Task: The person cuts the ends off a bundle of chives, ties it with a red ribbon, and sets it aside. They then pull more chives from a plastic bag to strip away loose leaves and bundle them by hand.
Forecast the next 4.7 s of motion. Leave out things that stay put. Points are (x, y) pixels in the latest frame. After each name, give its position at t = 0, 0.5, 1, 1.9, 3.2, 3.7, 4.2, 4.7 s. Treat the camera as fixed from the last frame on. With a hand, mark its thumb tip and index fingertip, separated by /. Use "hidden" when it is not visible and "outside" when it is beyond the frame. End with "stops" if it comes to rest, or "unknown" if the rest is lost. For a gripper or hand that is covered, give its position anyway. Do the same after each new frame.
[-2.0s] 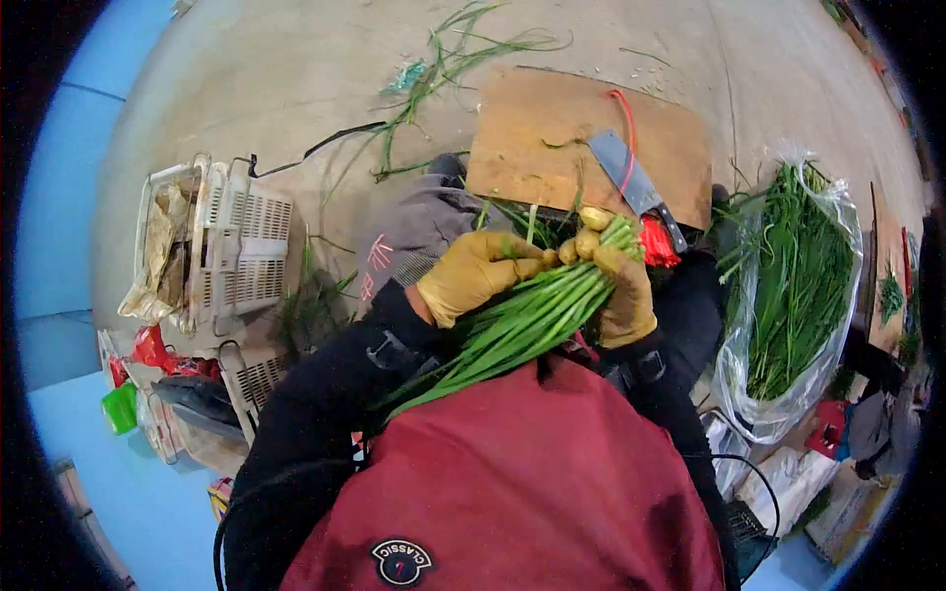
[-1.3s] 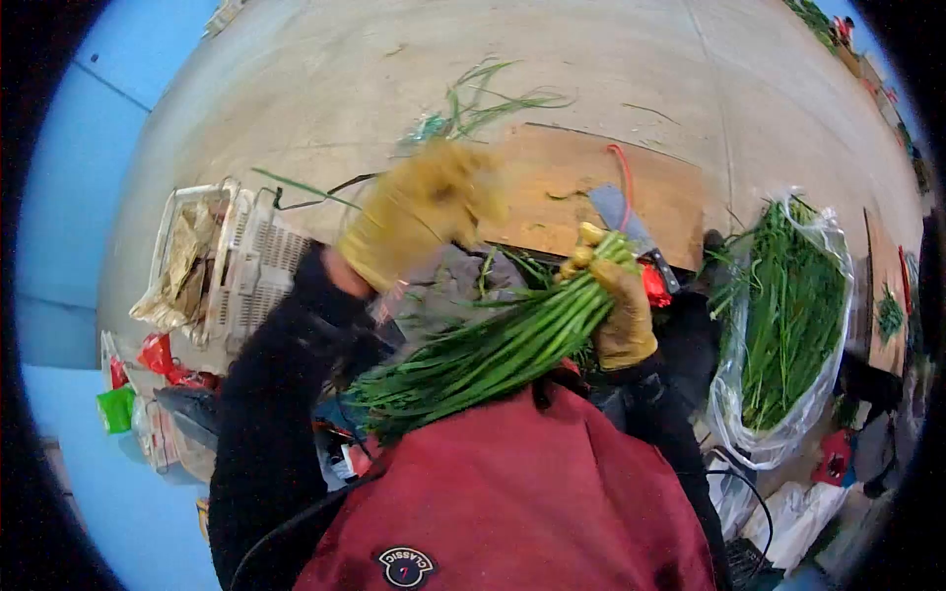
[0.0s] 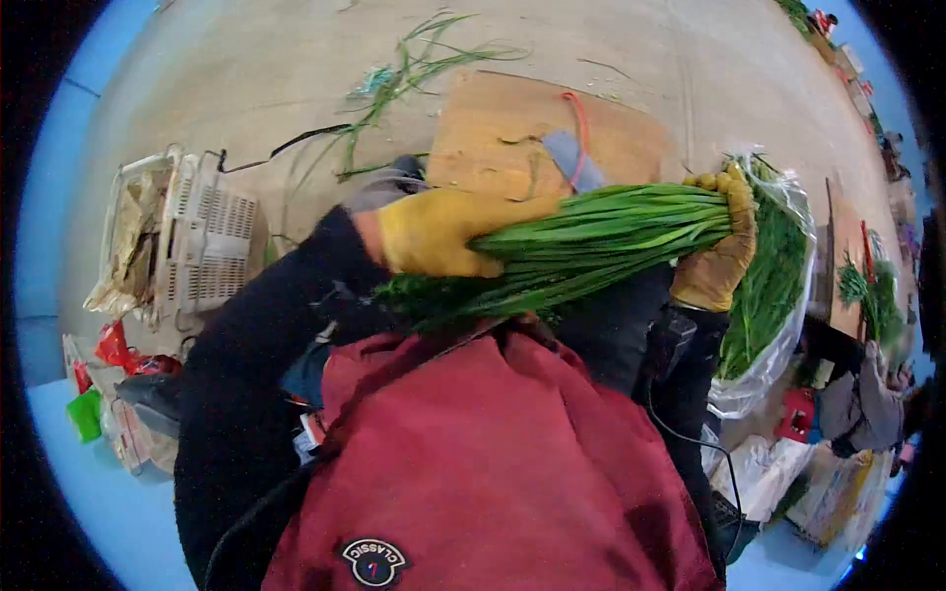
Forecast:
bundle of green chives: (591, 244) (661, 213) (623, 130) (491, 116) (379, 138) (474, 144) (484, 152) (489, 148)
left hand: (501, 268)/(551, 209) (544, 213)/(561, 86) (626, 207)/(596, 104) (487, 65)/(498, 66) (385, 124)/(383, 79) (480, 153)/(489, 137) (489, 152)/(514, 130) (506, 154)/(517, 132)
right hand: (747, 199)/(734, 169) (754, 149)/(752, 123) (665, 52)/(663, 34) (590, 183)/(586, 177) (610, 193)/(594, 187) (519, 148)/(517, 133) (518, 167)/(513, 141) (568, 150)/(557, 139)

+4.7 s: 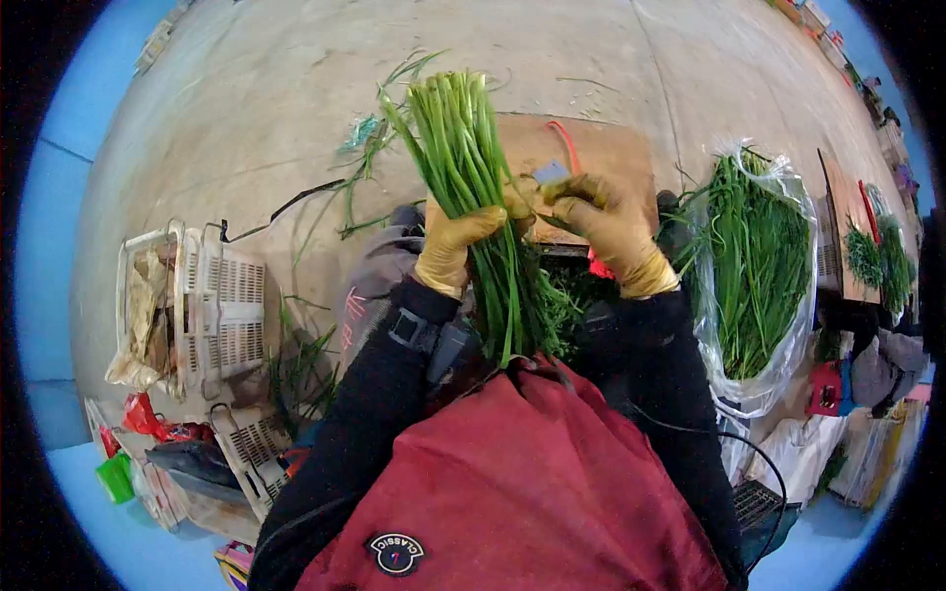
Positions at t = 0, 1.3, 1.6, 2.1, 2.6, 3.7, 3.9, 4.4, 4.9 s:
bundle of green chives: (480, 214) (525, 210) (524, 218) (447, 141) (367, 343) (348, 360) (346, 365) (340, 354) (351, 362)
gray cloth: (384, 273) (384, 273) (384, 273) (384, 273) (431, 292) (402, 285) (427, 297) (420, 299) (369, 284)
left hand: (497, 220)/(505, 192) (546, 239)/(556, 204) (539, 255)/(551, 213) (436, 205)/(457, 166) (365, 380)/(377, 349) (356, 381)/(367, 366) (354, 388)/(364, 372) (346, 392)/(350, 367) (346, 384)/(329, 365)
right hand: (557, 205)/(546, 193) (576, 193)/(570, 192) (576, 155)/(567, 153) (652, 121)/(638, 121) (488, 324)/(479, 305) (427, 283)/(427, 274) (475, 263)/(459, 274) (468, 261)/(464, 260) (382, 313)/(379, 302)

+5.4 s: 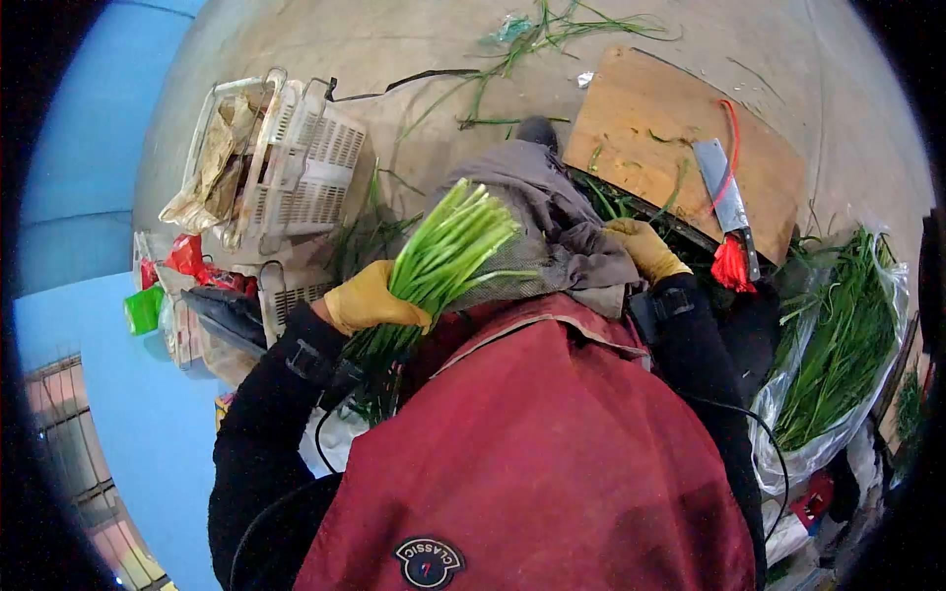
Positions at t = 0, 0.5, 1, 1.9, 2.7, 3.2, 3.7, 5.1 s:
bundle of green chives: (429, 273) (436, 256) (421, 266) (451, 268) (457, 270) (453, 265) (478, 251) (485, 247)
gray cloth: (540, 229) (526, 228) (539, 216) (532, 197) (545, 207) (547, 209) (556, 209) (556, 209)
left hand: (426, 318)/(438, 286) (437, 303)/(456, 267) (417, 303)/(440, 278) (437, 304)/(463, 280) (441, 303)/(463, 284) (440, 300)/(462, 281) (467, 304)/(500, 272) (474, 303)/(511, 277)
right hand: (603, 227)/(598, 231) (569, 257)/(557, 262) (625, 208)/(622, 200) (555, 204)/(552, 199) (570, 195)/(564, 182) (581, 232)/(581, 211) (576, 228)/(572, 231) (636, 227)/(608, 224)

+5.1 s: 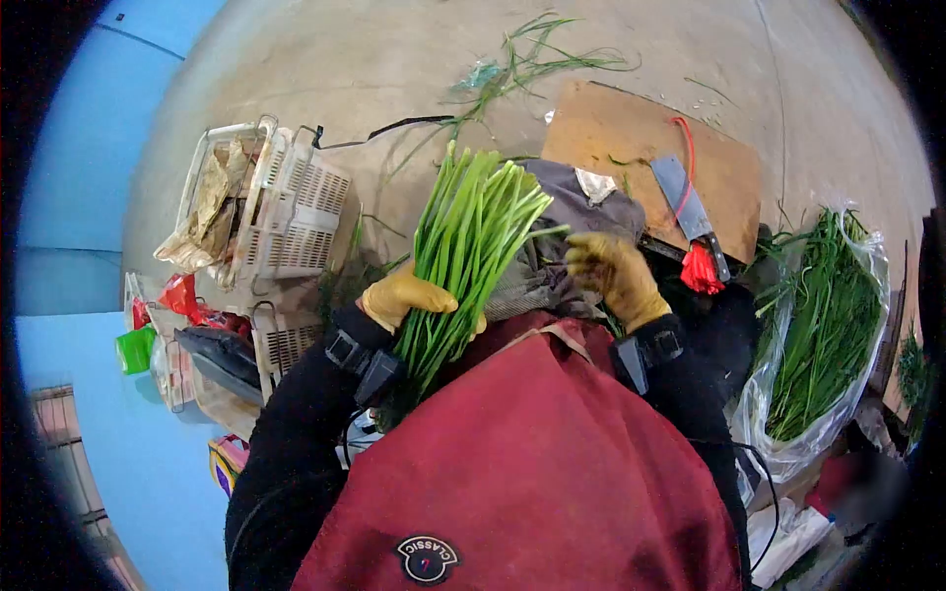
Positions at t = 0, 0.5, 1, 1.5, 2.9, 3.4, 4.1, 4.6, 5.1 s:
bundle of green chives: (458, 259) (507, 274) (511, 268) (527, 278) (548, 291) (555, 291) (538, 289) (510, 269) (467, 262)
left hand: (451, 305)/(484, 286) (504, 265)/(523, 260) (501, 275)/(524, 252) (484, 270)/(517, 270) (527, 331)/(544, 302) (530, 331)/(548, 304) (507, 323)/(529, 299) (493, 339)/(519, 318) (461, 311)/(478, 298)
right hand: (594, 236)/(570, 238) (548, 252)/(534, 220) (556, 265)/(544, 221) (586, 275)/(569, 230) (594, 213)/(589, 203) (581, 234)/(568, 214) (636, 333)/(620, 321) (550, 246)/(534, 227) (612, 228)/(621, 224)

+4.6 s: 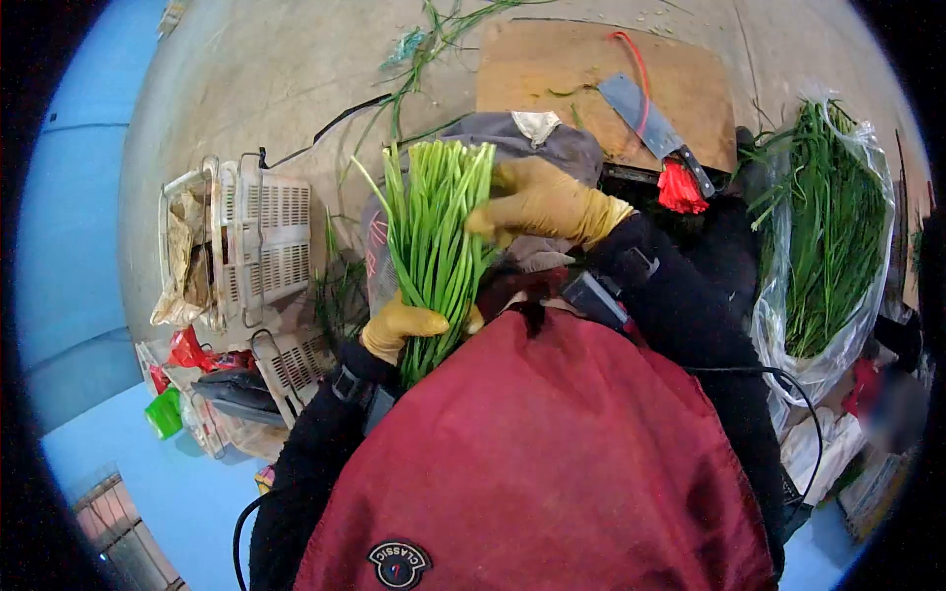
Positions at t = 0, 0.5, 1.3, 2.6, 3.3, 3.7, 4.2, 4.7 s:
bundle of green chives: (438, 251) (397, 254) (401, 288) (366, 257) (471, 249) (486, 245) (571, 231) (675, 184)
gray cloth: (500, 170) (501, 193) (450, 193) (503, 200) stops
left hand: (440, 329)/(470, 296) (397, 310)/(422, 286) (402, 346)/(421, 297) (365, 336)/(405, 273) (461, 303)/(496, 250) (500, 277)/(493, 179) (439, 275)/(460, 237) (428, 183)/(429, 133)
right hand: (468, 216)/(452, 197) (567, 167)/(577, 159) (490, 215)/(481, 201) (519, 216)/(517, 189) (509, 184)/(468, 136) (521, 171)/(496, 131) (731, 124)/(711, 101) (831, 161)/(826, 129)

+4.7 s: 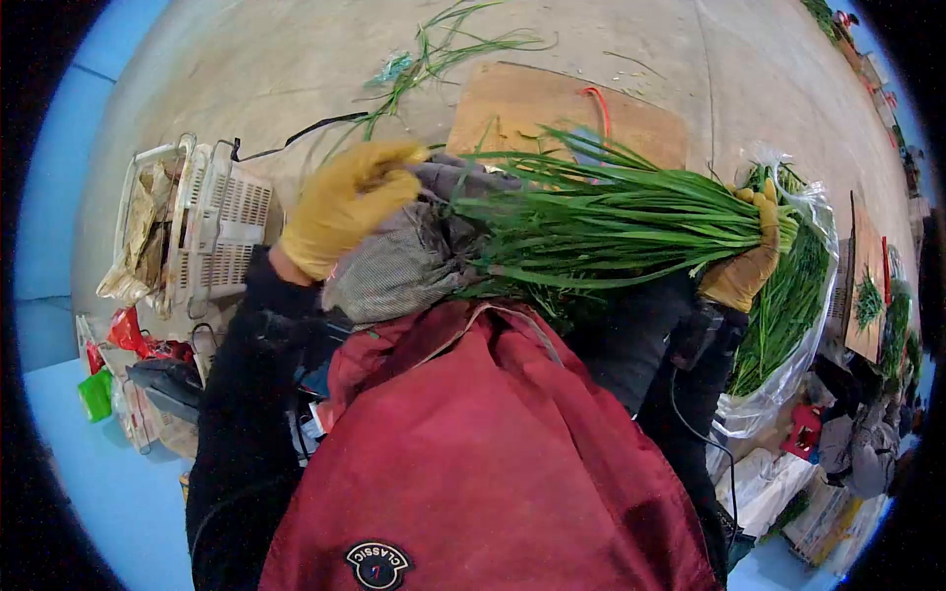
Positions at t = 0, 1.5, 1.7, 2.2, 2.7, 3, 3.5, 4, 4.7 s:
bundle of green chives: (621, 225) (370, 110) (378, 76) (506, 35) (532, 49) (584, 97) (562, 117) (597, 125) (624, 132)
red ribbon strip: (605, 115) (605, 115) (605, 115) (626, 155) (610, 139) (604, 140) (599, 167) stops
left hand: (409, 191)/(417, 148) (359, 84)/(351, 48) (373, 48)/(362, 10) (518, 43)/(517, 25) (548, 61)/(546, 30) (589, 104)/(611, 78) (592, 148)/(609, 105) (600, 149)/(616, 106) (634, 181)/(650, 139)
right hand: (766, 208)/(766, 182) (523, 194)/(522, 172) (564, 292)/(559, 283) (604, 189)/(613, 194) (606, 177)/(607, 173) (602, 167)/(602, 165) (595, 166)/(598, 163) (728, 239)/(730, 234) (762, 367)/(766, 368)

